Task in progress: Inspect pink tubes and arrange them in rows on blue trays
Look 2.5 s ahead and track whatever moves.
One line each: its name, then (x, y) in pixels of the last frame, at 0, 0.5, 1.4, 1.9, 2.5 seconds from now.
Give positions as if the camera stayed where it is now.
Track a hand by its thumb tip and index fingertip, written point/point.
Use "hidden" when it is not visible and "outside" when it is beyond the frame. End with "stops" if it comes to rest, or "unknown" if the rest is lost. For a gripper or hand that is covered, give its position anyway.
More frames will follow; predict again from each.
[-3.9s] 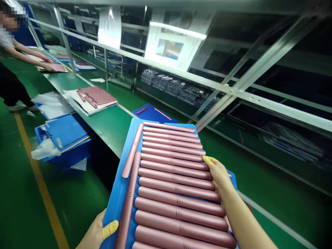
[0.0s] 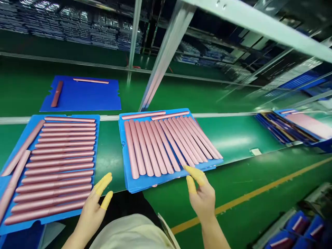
left hand: (108, 194)/(110, 178) (139, 177)/(147, 167) (164, 176)/(165, 164) (173, 176)/(175, 164) (179, 173)/(183, 162)
right hand: (190, 177)/(187, 168) (191, 178)/(189, 170) (199, 175)/(199, 168) (205, 173)/(205, 166) (216, 171)/(217, 163)

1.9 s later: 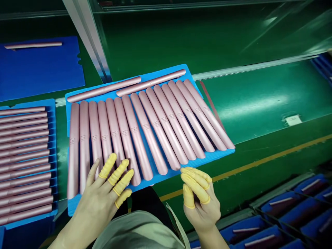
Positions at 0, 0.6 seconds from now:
left hand: (130, 189)/(133, 171) (141, 183)/(147, 167)
right hand: (185, 182)/(181, 176) (208, 175)/(209, 168)

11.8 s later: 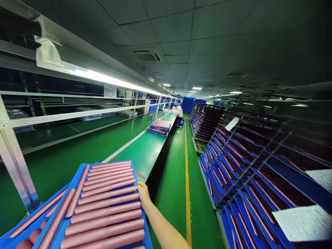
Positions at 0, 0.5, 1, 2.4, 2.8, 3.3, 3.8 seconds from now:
blue tray of pink tubes: (99, 207) (110, 180) (111, 198) (106, 195) (107, 196) stops
right hand: (135, 184)/(135, 183) (128, 160)/(127, 163) (123, 168)/(123, 167) (126, 174)/(124, 171) (125, 174)/(124, 172) (125, 170)/(125, 170) (135, 171)/(135, 168)

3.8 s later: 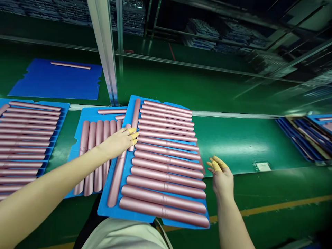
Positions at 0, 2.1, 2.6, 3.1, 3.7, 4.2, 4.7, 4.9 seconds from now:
pink tube: (118, 169) hidden hidden outside (110, 197) (118, 179) (117, 174) (118, 176)
pink tube: (135, 121) hidden outside outside outside (154, 193) (175, 149) (181, 135)

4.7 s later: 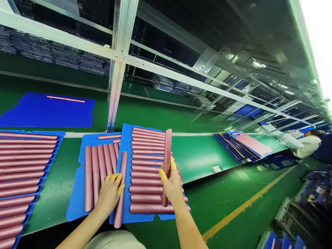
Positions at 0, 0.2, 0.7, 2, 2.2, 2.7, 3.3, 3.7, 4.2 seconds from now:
blue tray of pink tubes: (148, 172) (148, 172) (148, 172) (152, 174) (153, 174) (152, 172) (159, 172) (172, 175) (171, 173)
pink tube: (163, 154) (165, 147) (130, 138) (129, 142) stops
left hand: (122, 184)/(123, 175) (124, 184)/(125, 175) (121, 189)/(122, 178) (128, 135)/(127, 136) (130, 136)/(130, 137) (129, 145)/(131, 143) (132, 154)/(134, 150) (139, 168)/(135, 162) (136, 181)/(119, 167)

